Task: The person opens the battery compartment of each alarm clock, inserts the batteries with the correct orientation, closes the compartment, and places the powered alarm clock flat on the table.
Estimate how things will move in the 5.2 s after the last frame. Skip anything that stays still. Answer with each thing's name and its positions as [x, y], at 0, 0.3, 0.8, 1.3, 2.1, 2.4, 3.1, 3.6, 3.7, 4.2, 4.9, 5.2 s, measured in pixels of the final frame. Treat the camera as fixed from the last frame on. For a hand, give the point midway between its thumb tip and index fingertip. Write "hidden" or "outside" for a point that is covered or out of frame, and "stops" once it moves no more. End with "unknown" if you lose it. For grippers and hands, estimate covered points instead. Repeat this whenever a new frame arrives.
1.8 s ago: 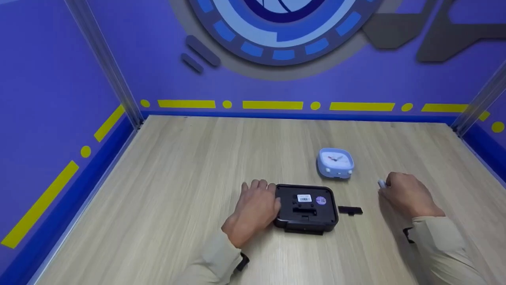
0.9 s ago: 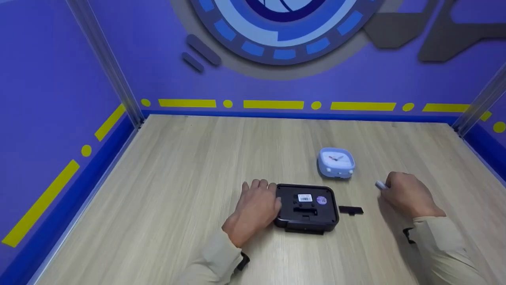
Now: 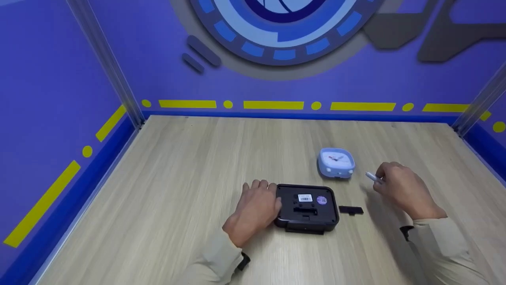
light blue battery: [375, 178] [369, 177] [360, 178] [344, 185] [333, 195] [328, 198] [321, 204] [318, 207] [317, 207] [315, 209] stops
right hand: [379, 185] [373, 183] [364, 184] [349, 191] [338, 198] [333, 202] [325, 207] [322, 211] [322, 211] [319, 213] stops

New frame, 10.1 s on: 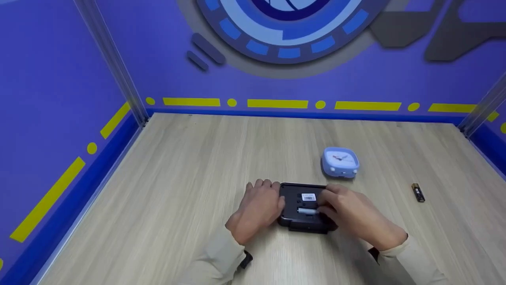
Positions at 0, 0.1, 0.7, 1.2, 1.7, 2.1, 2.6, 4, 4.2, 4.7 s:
right hand: [323, 211] [324, 209] [336, 206] [341, 205] [348, 204] [354, 204] [355, 205] [350, 210] [351, 210] [355, 212]

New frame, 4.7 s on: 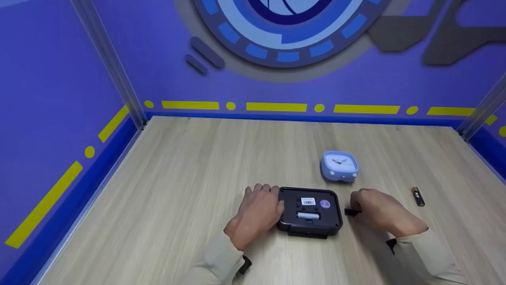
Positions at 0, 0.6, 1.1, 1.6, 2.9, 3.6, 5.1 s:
black battery cover: [353, 212] [351, 209] [351, 209] [349, 202] [323, 208] [309, 211] [304, 215]
right hand: [355, 216] [353, 213] [356, 211] [358, 206] [332, 211] [320, 218] [312, 221]

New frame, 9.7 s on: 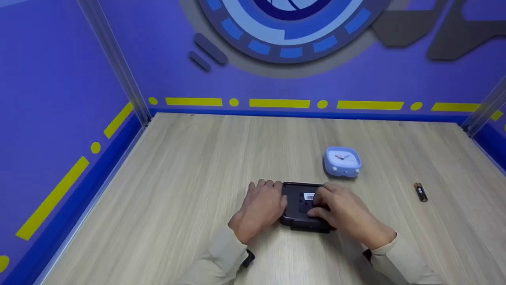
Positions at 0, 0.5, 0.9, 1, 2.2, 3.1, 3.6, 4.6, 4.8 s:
right hand: [315, 211] [314, 212] [315, 212] [315, 212] [315, 212] [315, 211] [319, 204] [339, 197] [339, 195]

